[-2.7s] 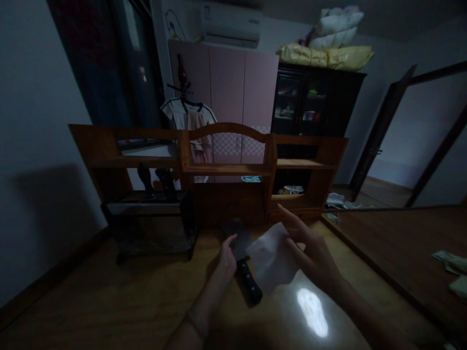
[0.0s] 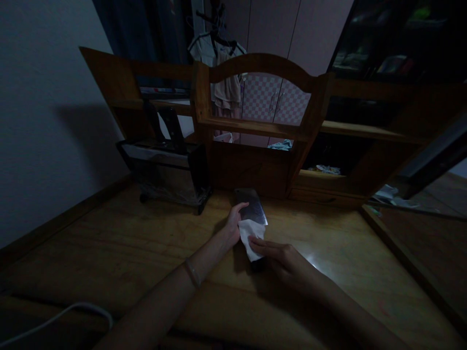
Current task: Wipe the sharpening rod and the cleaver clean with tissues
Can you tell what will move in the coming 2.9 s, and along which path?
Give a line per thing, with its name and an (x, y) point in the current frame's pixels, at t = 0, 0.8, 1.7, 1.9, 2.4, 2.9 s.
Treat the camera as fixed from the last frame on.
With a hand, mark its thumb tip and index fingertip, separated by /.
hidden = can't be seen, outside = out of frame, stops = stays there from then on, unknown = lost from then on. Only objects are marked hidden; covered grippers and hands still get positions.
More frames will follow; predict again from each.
white tissue: (252, 238) (262, 227) (266, 244) (253, 234) (252, 244) (262, 274)
right hand: (276, 263)/(250, 246) (278, 241)/(266, 232) (285, 249)/(272, 250) (270, 255)/(255, 244) (267, 267)/(246, 256) (281, 260)/(269, 271)

